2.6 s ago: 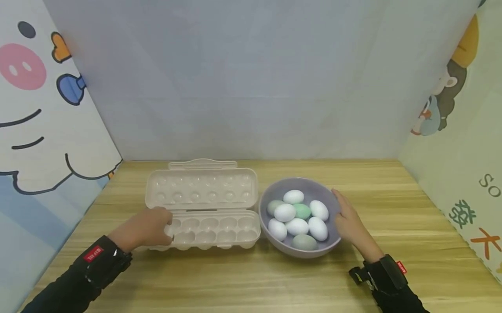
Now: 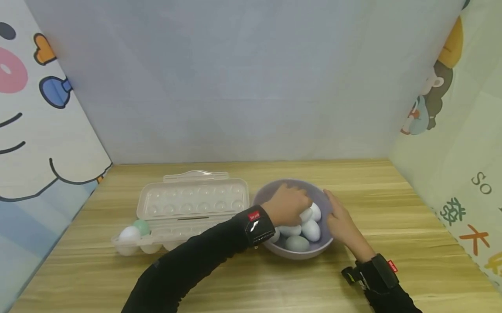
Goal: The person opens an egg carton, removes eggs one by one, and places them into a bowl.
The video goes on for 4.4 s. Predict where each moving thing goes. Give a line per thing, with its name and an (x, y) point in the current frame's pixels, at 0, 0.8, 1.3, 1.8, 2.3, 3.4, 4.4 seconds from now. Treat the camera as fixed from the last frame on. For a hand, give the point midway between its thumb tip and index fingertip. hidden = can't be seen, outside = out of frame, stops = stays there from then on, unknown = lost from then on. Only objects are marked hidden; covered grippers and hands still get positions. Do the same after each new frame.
white egg: (129, 237) (129, 237) (129, 232) (130, 232) (162, 199) (288, 239) (282, 242)
left hand: (297, 211) (248, 203) (139, 228) (137, 230) (167, 197) (285, 235) (177, 201)

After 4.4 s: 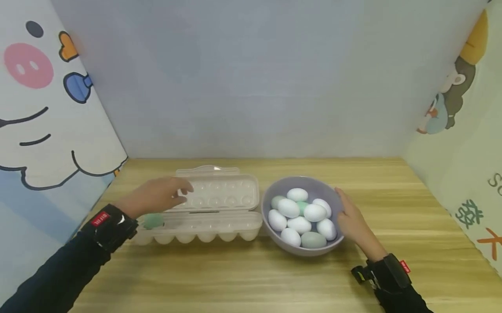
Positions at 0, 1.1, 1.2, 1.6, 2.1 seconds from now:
green egg: (153, 221) (157, 209) (167, 199) (237, 192) (300, 219)
left hand: (191, 195) (166, 206) (174, 198) (240, 194) (296, 215)

